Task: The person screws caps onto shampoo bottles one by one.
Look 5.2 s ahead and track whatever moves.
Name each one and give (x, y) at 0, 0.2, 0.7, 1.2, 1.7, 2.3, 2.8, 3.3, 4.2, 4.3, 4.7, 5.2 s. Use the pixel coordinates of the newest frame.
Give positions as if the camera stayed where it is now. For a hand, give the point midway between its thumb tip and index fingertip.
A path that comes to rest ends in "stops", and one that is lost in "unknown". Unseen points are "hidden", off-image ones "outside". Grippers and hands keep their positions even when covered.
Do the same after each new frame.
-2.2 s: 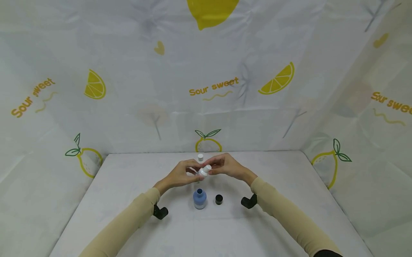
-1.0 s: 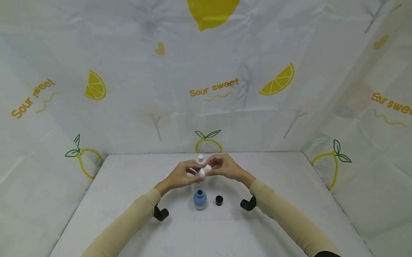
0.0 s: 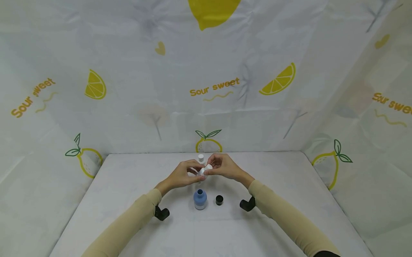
small white bottle: (202, 172) (202, 172) (203, 172) (203, 173) (202, 174) (202, 174) (202, 174) (202, 177) stops
white bottle cap: (209, 167) (209, 167) (209, 168) (208, 170) (208, 169) (208, 169) (208, 169) (202, 171) stops
left hand: (209, 175) (209, 175) (209, 175) (209, 175) (209, 174) (209, 175) (210, 175) (207, 179) (204, 180) (200, 180) (198, 191) (203, 198)
right hand: (211, 171) (211, 170) (211, 170) (211, 172) (211, 172) (211, 172) (210, 172) (215, 170) (226, 174) (227, 175) (229, 180) (231, 187)

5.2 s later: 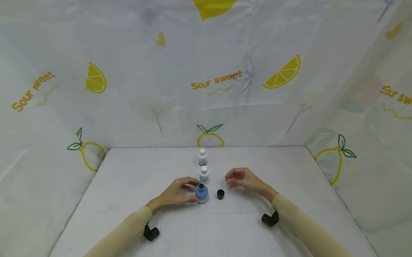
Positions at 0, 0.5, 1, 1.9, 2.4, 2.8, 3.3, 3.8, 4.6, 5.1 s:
black bottle cap: (220, 194) (220, 194) (220, 194) (218, 186) (214, 181) (213, 181) (209, 182) stops
right hand: (232, 182) (230, 190) (226, 195) (221, 188) (217, 183) (214, 183) stops

